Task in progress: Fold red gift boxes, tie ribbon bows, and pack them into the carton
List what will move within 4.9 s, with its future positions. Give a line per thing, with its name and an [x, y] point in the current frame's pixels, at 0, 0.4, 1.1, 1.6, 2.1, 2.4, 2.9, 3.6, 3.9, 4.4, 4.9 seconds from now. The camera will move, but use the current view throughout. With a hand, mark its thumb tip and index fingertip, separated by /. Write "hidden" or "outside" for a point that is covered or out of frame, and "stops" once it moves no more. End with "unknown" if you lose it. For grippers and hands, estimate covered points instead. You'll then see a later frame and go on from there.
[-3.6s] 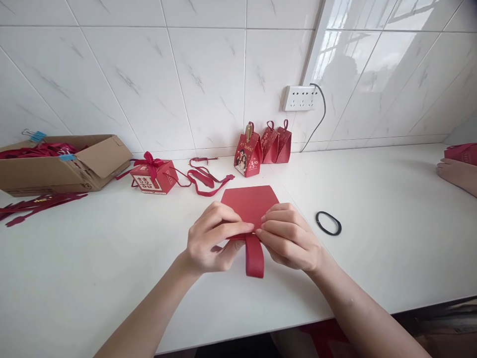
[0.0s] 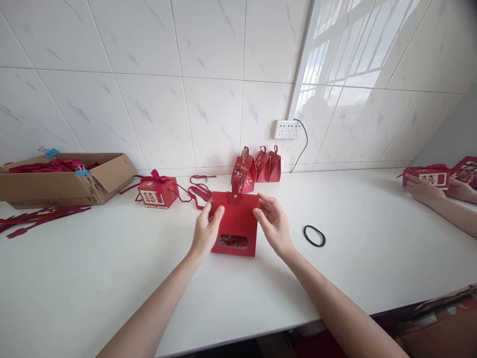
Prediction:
red gift box with window: [235, 225] [239, 229] [235, 230] [238, 227] [242, 242] [248, 255] [247, 250] [257, 291] [279, 264] outside hidden
red handle strap with gold pin: [236, 187] [242, 192] [236, 193] [242, 192] [243, 192] [265, 207] [263, 203] [267, 205] [312, 205] [401, 272] [432, 312]
left hand: [225, 205]/[226, 203] [228, 209]/[215, 200] [223, 206]/[211, 197] [239, 224]/[239, 213] [237, 217]/[232, 221] [248, 230]/[241, 234] [244, 227]/[242, 229] [247, 243]/[238, 253] [280, 264]/[272, 251] [346, 341]/[319, 280] [359, 330]/outside
right hand: [256, 207]/[258, 198] [256, 206]/[261, 204] [259, 210]/[250, 212] [252, 207]/[253, 202] [260, 203]/[259, 201] [265, 210]/[264, 211] [265, 198]/[266, 208] [265, 221]/[264, 238] [295, 309]/[290, 233] outside/[430, 326] unknown

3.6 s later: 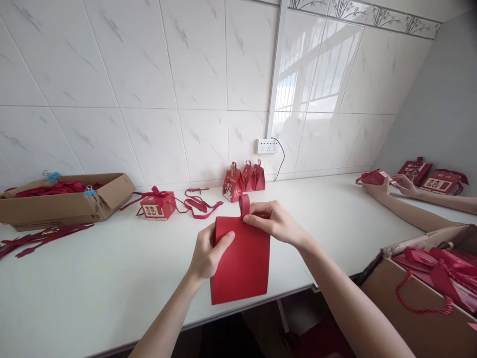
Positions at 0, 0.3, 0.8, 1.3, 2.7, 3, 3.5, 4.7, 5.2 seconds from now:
red gift box with window: [241, 260] [251, 237] [336, 332] [346, 357] [288, 273] [289, 271] [290, 268] [290, 270] [322, 330]
red handle strap with gold pin: [244, 205] [267, 201] [314, 233] [320, 247] [291, 226] [289, 230] [288, 228] [289, 228] [315, 245]
left hand: [233, 231]/[228, 240] [252, 238]/[248, 232] [284, 269]/[277, 247] [287, 260]/[276, 296] [279, 257]/[273, 246] [276, 248]/[258, 239] [276, 250]/[259, 229] [277, 261]/[260, 234] [301, 301]/[288, 281]
right hand: [243, 214]/[244, 227] [256, 253]/[257, 219] [353, 264]/[329, 260] [372, 284]/[340, 281] [293, 251]/[289, 244] [306, 255]/[308, 245] [314, 251]/[313, 243] [316, 254]/[318, 251] [361, 299]/[369, 294]

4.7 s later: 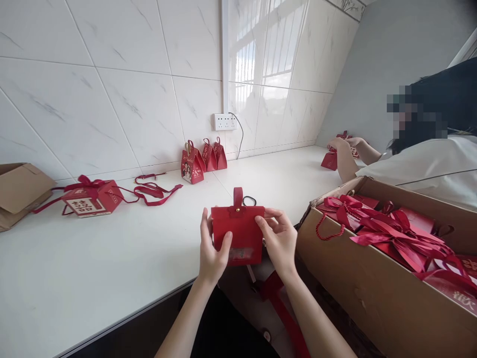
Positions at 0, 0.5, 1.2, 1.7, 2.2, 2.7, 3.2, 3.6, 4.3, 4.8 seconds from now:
red gift box with window: [238, 236] [254, 276] [245, 261] [231, 252] [233, 255] [232, 249] [235, 250] [229, 244] [223, 239] [225, 238]
red handle strap with gold pin: [238, 200] [253, 209] [294, 224] [304, 248] [304, 252] [289, 239] [296, 245] [254, 205] [218, 205] [220, 203]
left hand: [228, 231]/[213, 210] [238, 258]/[233, 246] [242, 272]/[235, 250] [230, 269]/[243, 281] [230, 278]/[249, 288] [232, 268]/[245, 272] [235, 271]/[249, 274] [225, 251]/[214, 233] [219, 233]/[187, 208] [218, 231]/[191, 206]
right hand: [259, 217]/[262, 215] [283, 243]/[289, 238] [269, 250]/[280, 231] [304, 250]/[293, 244] [289, 251]/[283, 251] [281, 241]/[276, 234] [283, 245]/[283, 254] [289, 216]/[281, 199] [243, 221]/[242, 209] [243, 219]/[242, 205]

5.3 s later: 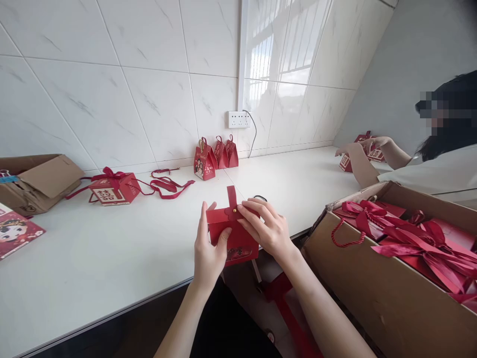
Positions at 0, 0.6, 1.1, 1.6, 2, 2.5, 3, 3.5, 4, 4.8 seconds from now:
red handle strap with gold pin: [232, 198] [232, 199] [232, 199] [230, 198] [232, 199] [227, 198] [228, 200] [228, 206] stops
left hand: [228, 226]/[204, 201] [225, 226]/[201, 202] [227, 227]/[205, 206] [227, 228]/[206, 206] [222, 226]/[211, 208] [223, 220]/[214, 213] [222, 213]/[219, 217] [224, 211]/[220, 216] [222, 210]/[218, 212] [220, 215]/[221, 208]
right hand: [241, 216]/[239, 208] [243, 217]/[236, 207] [254, 217]/[259, 210] [256, 214]/[255, 215] [256, 214]/[256, 213] [244, 215]/[236, 205] [243, 213]/[237, 208] [243, 210]/[237, 208] [242, 207]/[236, 208] [240, 212]/[237, 209]

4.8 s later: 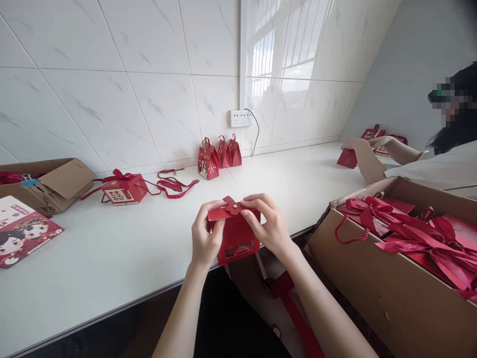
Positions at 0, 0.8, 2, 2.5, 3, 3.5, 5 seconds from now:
red gift box with window: [237, 235] [236, 238] [231, 231] [233, 230] [233, 222] [229, 218] [229, 218]
red handle strap with gold pin: [230, 204] [229, 199] [235, 201] [242, 201] [242, 199] [247, 227] [259, 293]
left hand: [224, 213]/[224, 206] [229, 212]/[227, 211] [232, 216]/[235, 214] [232, 213]/[233, 213] [232, 217]/[235, 214] [238, 250]/[244, 246] [222, 227]/[227, 219]
right hand: [243, 211]/[239, 207] [239, 211]/[236, 206] [242, 214]/[239, 217] [246, 215]/[241, 218] [246, 217]/[240, 222] [252, 242]/[250, 245] [265, 253]/[257, 261]

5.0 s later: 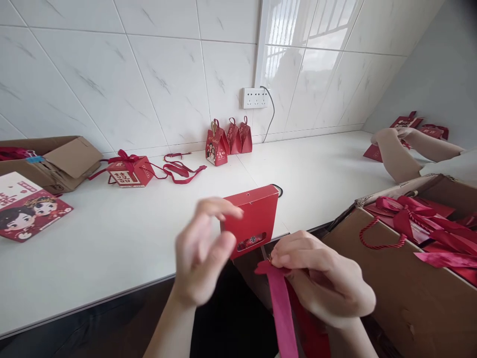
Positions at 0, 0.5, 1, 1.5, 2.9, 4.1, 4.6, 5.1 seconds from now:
red gift box with window: [251, 222] [249, 221] [249, 215] [249, 223] [254, 225] [249, 230] stops
red handle strap with gold pin: [281, 308] [271, 279] [236, 270] [285, 277] [219, 300] [230, 241] [227, 241] [219, 232]
left hand: [237, 224]/[243, 214] [245, 194]/[239, 195] [249, 200]/[246, 203] [241, 199]/[240, 203] [241, 202]/[240, 205] [246, 206]/[236, 213] [247, 207]/[235, 214] [248, 210]/[238, 215]
right hand: [286, 256]/[282, 271] [277, 221]/[272, 231] [259, 224]/[246, 235] [273, 224]/[274, 232] [244, 263]/[235, 277] [260, 211]/[255, 217] [258, 212]/[251, 214] [258, 210]/[248, 213]

